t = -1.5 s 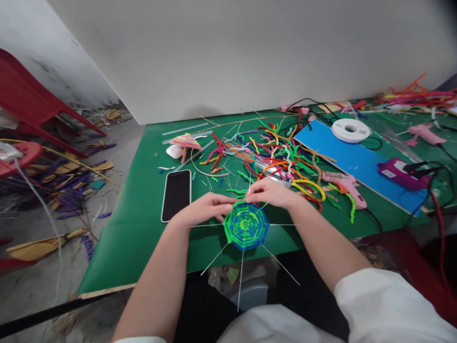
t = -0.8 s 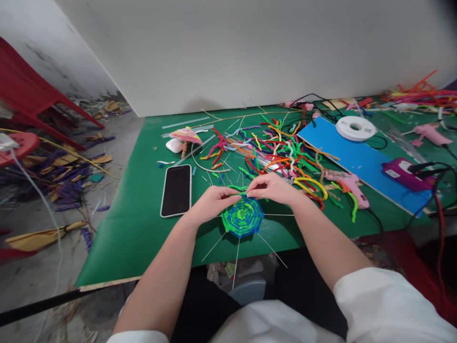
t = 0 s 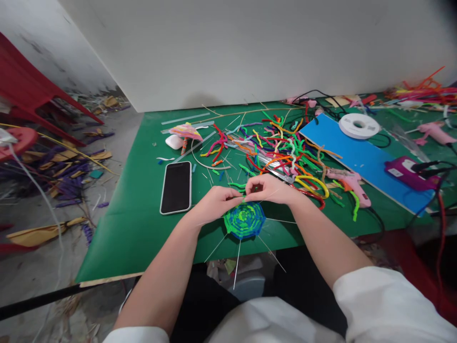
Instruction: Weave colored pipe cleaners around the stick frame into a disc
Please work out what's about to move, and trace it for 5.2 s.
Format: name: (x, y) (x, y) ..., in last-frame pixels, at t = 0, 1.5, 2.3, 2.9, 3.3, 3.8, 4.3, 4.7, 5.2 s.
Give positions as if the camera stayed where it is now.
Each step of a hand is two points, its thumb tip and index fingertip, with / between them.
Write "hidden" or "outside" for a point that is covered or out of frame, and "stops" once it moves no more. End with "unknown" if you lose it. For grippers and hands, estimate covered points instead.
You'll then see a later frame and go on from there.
green and blue woven disc on stick frame: (244, 217) (245, 190) (240, 190) (242, 200) (239, 193) (230, 175) (238, 191) (187, 167) (221, 181)
left hand: (245, 199)/(245, 205) (221, 182)/(233, 183) (228, 183)/(228, 194) (236, 189)/(237, 198) (233, 181)/(233, 190) (226, 178)/(226, 173) (227, 193)/(234, 179) (186, 168)/(183, 164) (208, 169)/(213, 166)
right hand: (246, 201)/(247, 197) (253, 176)/(261, 178) (251, 177)/(264, 187) (245, 181)/(238, 183) (255, 170)/(243, 174) (247, 182)/(243, 178) (249, 181)/(246, 182) (258, 172)/(256, 171) (261, 168)/(258, 169)

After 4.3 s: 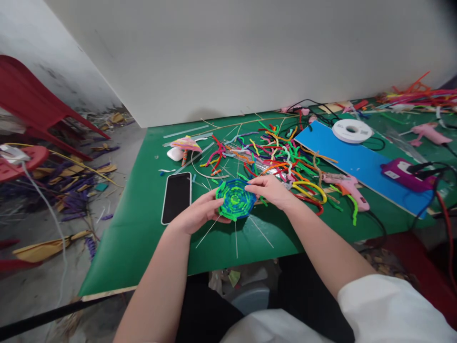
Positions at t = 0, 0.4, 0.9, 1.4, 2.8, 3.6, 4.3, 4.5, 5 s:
green and blue woven disc on stick frame: (236, 199) (187, 178) (219, 190) (236, 212) stops
green pipe cleaner: hidden (247, 181) (248, 181) (239, 190) (233, 197) (235, 197) (235, 195) stops
left hand: (224, 201)/(231, 188) (186, 179)/(183, 175) (206, 179)/(211, 176) (232, 198)/(239, 198) (235, 202)/(239, 203) (235, 199)/(230, 199) (233, 198)/(230, 194) (233, 198)/(229, 196) (230, 195)/(231, 194)
right hand: (245, 189)/(243, 190) (255, 180)/(253, 178) (257, 176)/(255, 177) (247, 187)/(240, 186) (241, 199)/(233, 195) (240, 200)/(239, 199) (240, 199)/(236, 193) (240, 199)/(237, 197) (241, 195)/(241, 196)

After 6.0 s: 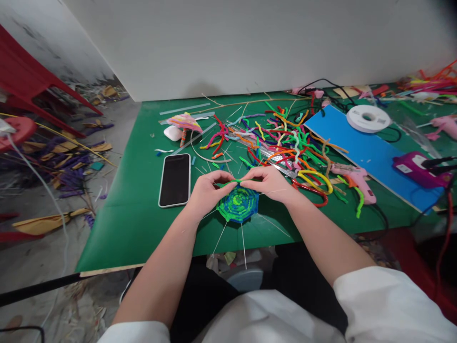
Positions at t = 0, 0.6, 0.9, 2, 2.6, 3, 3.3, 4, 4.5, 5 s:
green pipe cleaner: (239, 181) (237, 180) (240, 178) (258, 196) (264, 191) (264, 177) (248, 202) (220, 198) (226, 204) (226, 198)

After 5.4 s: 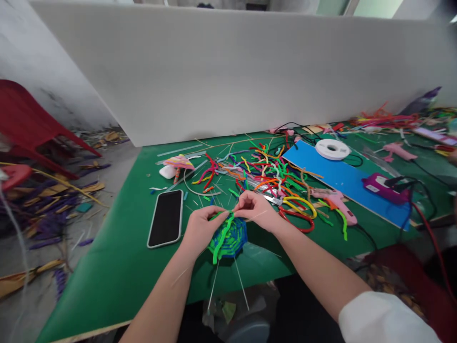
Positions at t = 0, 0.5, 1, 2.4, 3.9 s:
green and blue woven disc on stick frame: (228, 237) (227, 238) (228, 240) (217, 260) (220, 253)
green pipe cleaner: (224, 236) (212, 232) (209, 219) (218, 211) (227, 211)
left hand: (230, 213)/(229, 215) (232, 214)/(230, 214) (229, 217)/(229, 217) (232, 236)/(228, 239) (229, 226)/(227, 227)
right hand: (234, 217)/(241, 209) (232, 216)/(232, 214) (232, 216)/(234, 217) (233, 225)/(225, 227) (233, 219)/(226, 222)

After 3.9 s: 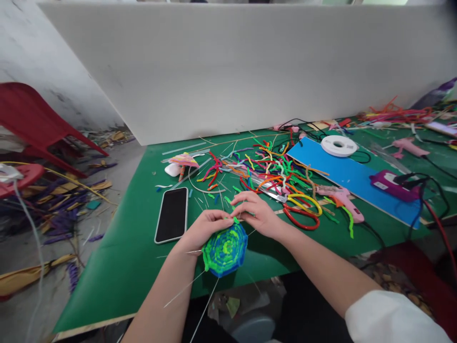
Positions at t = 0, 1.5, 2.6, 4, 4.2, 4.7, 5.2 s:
green and blue woven disc on stick frame: (226, 249) (232, 237) (226, 224) (246, 256) stops
green pipe cleaner: (231, 208) (238, 216) (238, 206) (244, 228) stops
left hand: (234, 223)/(232, 223) (237, 216)/(237, 214) (225, 205)/(223, 205) (246, 234)/(248, 244) (246, 235)/(238, 249) (246, 233)/(233, 246) (244, 232)/(227, 240)
right hand: (238, 216)/(231, 218) (239, 216)/(242, 219) (242, 213)/(236, 206) (247, 229)/(245, 228) (249, 231)/(250, 231) stops

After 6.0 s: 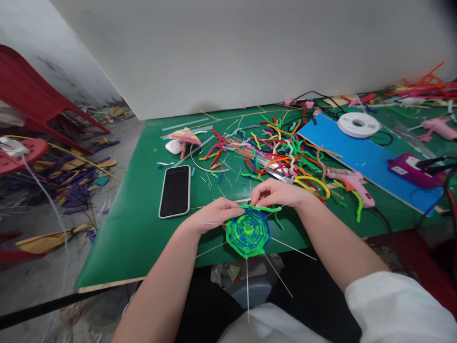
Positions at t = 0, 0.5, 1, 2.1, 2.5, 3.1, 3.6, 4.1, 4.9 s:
green and blue woven disc on stick frame: (248, 232) (248, 230) (249, 227) (241, 218) (241, 227) (243, 228) (237, 221) (233, 206) (237, 201)
green pipe cleaner: (264, 209) (246, 217) (241, 205) (249, 199) (250, 208) (250, 207) (250, 201) hidden hidden
left hand: (247, 211)/(236, 224) (247, 210)/(237, 223) (240, 203)/(240, 218) (239, 199)/(246, 188) (245, 207)/(251, 200) (246, 207)/(251, 202) (241, 203)/(247, 196) (232, 190)/(238, 184) (229, 189)/(233, 177)
right hand: (257, 208)/(253, 207) (249, 210)/(247, 207) (248, 207)/(252, 205) (263, 203)/(247, 197) (254, 216)/(243, 204) (259, 213)/(246, 208) (257, 203)/(249, 204) (255, 187)/(248, 186) (251, 184)/(253, 188)

